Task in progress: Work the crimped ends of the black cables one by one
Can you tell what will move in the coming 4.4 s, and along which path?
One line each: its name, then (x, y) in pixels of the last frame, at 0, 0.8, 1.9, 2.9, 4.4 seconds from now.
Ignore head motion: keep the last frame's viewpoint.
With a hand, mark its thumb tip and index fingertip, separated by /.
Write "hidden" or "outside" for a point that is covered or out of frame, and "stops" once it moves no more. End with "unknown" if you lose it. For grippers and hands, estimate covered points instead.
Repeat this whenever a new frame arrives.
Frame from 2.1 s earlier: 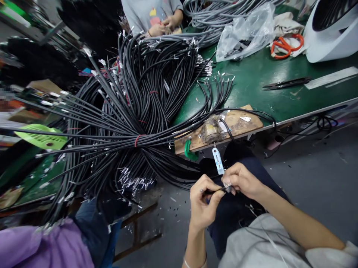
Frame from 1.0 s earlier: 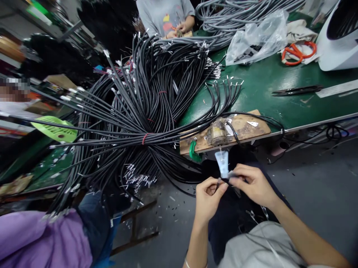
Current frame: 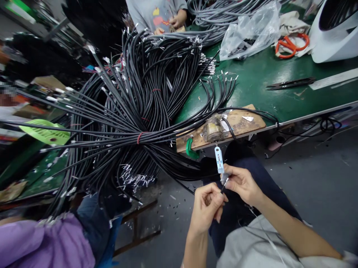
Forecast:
single black cable: (219, 193) (209, 190) (216, 188) (214, 186) hidden
left hand: (223, 193)/(222, 202) (218, 187)/(217, 194) (218, 186)/(221, 198) (218, 180)/(226, 189) (188, 174)/(196, 167)
right hand: (224, 183)/(225, 184) (219, 152)/(223, 163) (224, 189)/(219, 188) (217, 146)/(216, 163) (246, 179)/(246, 185)

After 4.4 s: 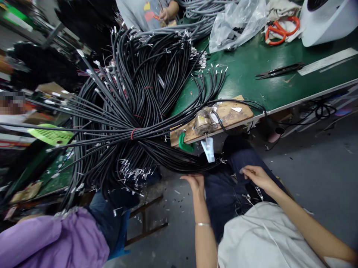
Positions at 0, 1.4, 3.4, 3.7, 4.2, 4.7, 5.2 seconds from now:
bunch of black cables: (154, 151) (182, 166) (120, 166) (118, 158) (126, 159) (138, 154) (141, 152)
right hand: (242, 169)/(243, 175) (271, 192)/(267, 185) (253, 64)/(253, 76) outside/(236, 8) (221, 179)/(219, 178) (220, 167)/(223, 174) (216, 164)/(220, 168)

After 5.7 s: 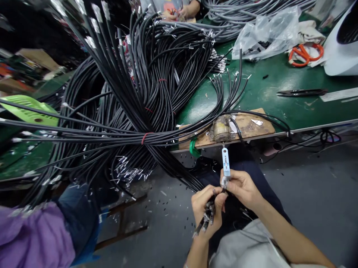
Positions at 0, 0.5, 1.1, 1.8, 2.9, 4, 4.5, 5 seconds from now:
left hand: (223, 192)/(225, 203) (227, 200)/(226, 203) (221, 201)/(225, 207) (223, 196)/(226, 203) (230, 194)/(228, 191) (222, 190)/(224, 208) (230, 191)/(229, 199) (231, 187)/(225, 197)
right hand: (226, 185)/(223, 187) (228, 189)/(226, 194) (227, 193)/(220, 182) (227, 151)/(227, 164) (233, 183)/(233, 182) (230, 192)/(226, 188) (232, 185)/(231, 190) (236, 184)/(240, 172)

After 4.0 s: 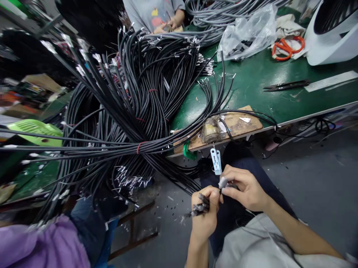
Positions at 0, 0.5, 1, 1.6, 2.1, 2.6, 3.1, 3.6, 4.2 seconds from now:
left hand: (217, 189)/(221, 206) (224, 189)/(225, 197) (226, 185)/(221, 195) (220, 187)/(225, 204) (224, 188)/(224, 197) (222, 187)/(226, 198) (225, 191)/(225, 195) (216, 184)/(214, 187) (219, 185)/(223, 189)
right hand: (222, 189)/(220, 186) (225, 183)/(224, 188) (229, 181)/(231, 170) (228, 173)/(226, 169) (222, 183)/(224, 187) (224, 185)/(222, 185) (224, 184)/(226, 188) (211, 151)/(213, 164) (231, 150)/(224, 160)

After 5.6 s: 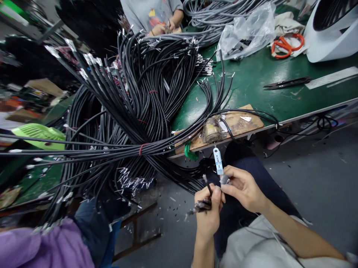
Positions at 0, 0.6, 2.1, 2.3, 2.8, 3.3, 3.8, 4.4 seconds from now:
left hand: (218, 188)/(223, 205) (224, 192)/(226, 197) (219, 185)/(223, 193) (215, 184)/(221, 192) (222, 191)/(224, 203) (217, 187)/(215, 190) (222, 177)/(223, 183) (219, 191)/(221, 190)
right hand: (223, 187)/(224, 185) (226, 186)/(225, 188) (226, 180)/(225, 188) (226, 180)/(228, 189) (225, 190)/(228, 205) (217, 148)/(220, 163) (221, 145)/(214, 162) (231, 175)/(234, 179)

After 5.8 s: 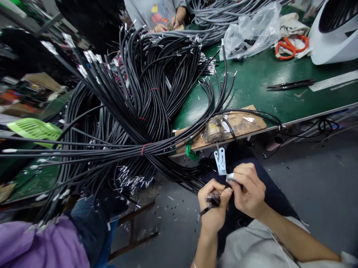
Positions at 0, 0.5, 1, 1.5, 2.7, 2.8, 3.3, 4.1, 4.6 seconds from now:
left hand: (230, 189)/(224, 199) (234, 192)/(230, 201) (229, 190)/(228, 199) (225, 188)/(226, 195) (228, 193)/(225, 195) (225, 193)/(222, 194) (222, 182)/(224, 185) (227, 196)/(226, 198) (232, 198)/(232, 204)
right hand: (230, 181)/(227, 182) (229, 176)/(228, 171) (228, 182)/(229, 171) (230, 175)/(228, 166) (222, 156)/(226, 167) (218, 152)/(221, 164) (230, 143)/(217, 162) (230, 180)/(226, 184) (224, 181)/(238, 193)

